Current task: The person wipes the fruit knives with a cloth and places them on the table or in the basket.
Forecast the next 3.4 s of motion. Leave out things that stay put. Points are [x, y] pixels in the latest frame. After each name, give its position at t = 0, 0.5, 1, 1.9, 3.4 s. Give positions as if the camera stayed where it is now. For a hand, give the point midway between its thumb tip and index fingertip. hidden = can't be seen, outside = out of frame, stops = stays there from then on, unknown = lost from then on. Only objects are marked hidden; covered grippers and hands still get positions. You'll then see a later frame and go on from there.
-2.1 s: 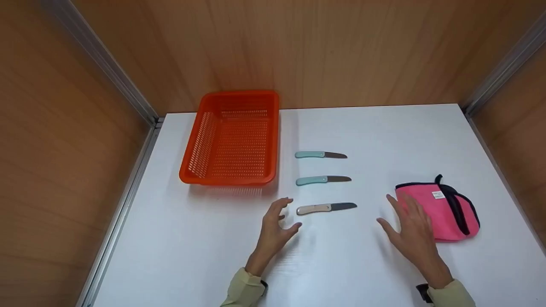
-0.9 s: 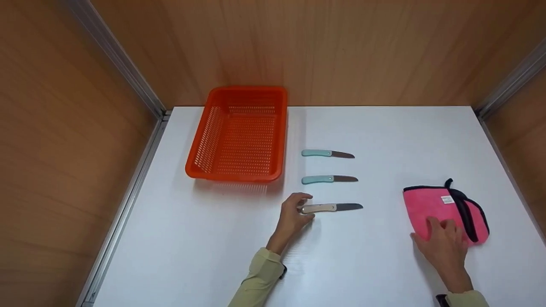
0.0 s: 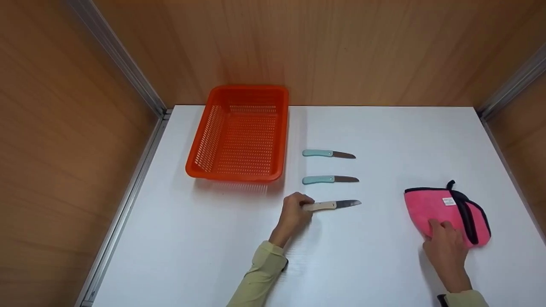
beige-handled fruit knife: [332, 205] [330, 204] [327, 202] [333, 207] [343, 213]
pink cloth with black trim: [448, 213] [448, 213] [448, 214] [436, 208] [395, 209]
left hand: [308, 207] [307, 205] [307, 202] [309, 206] [313, 218]
right hand: [426, 232] [428, 231] [434, 230] [443, 219] [405, 217]

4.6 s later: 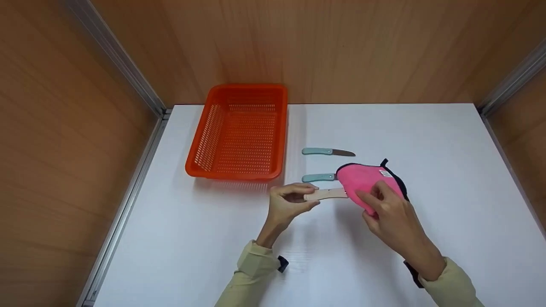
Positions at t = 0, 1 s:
pink cloth with black trim: [370, 183] [382, 202]
right hand: [359, 203] [392, 187]

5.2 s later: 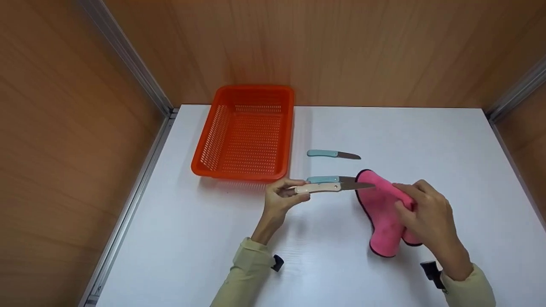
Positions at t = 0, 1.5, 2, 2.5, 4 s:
beige-handled fruit knife: [333, 187] [337, 196] [335, 193] [335, 192] [339, 196]
pink cloth with black trim: [385, 211] [367, 194] [384, 216] [389, 213] [379, 202]
left hand: [303, 190] [309, 196] [306, 195] [303, 192] [312, 198]
right hand: [396, 195] [366, 211] [388, 200] [395, 198] [387, 187]

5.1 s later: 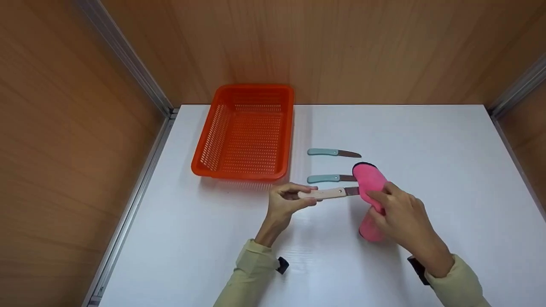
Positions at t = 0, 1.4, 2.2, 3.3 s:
pink cloth with black trim: [371, 189] [375, 185] [373, 197] [380, 199]
right hand: [369, 204] [355, 205] [371, 206] [382, 191]

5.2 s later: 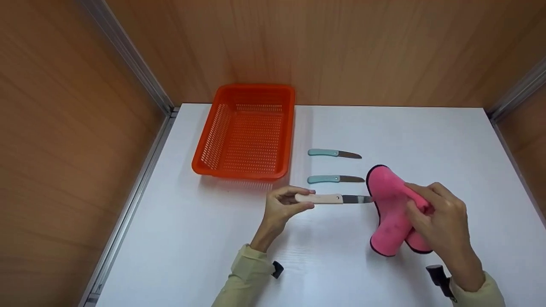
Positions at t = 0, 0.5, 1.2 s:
pink cloth with black trim: [394, 209] [369, 192] [368, 182]
right hand: [405, 194] [365, 194] [354, 199]

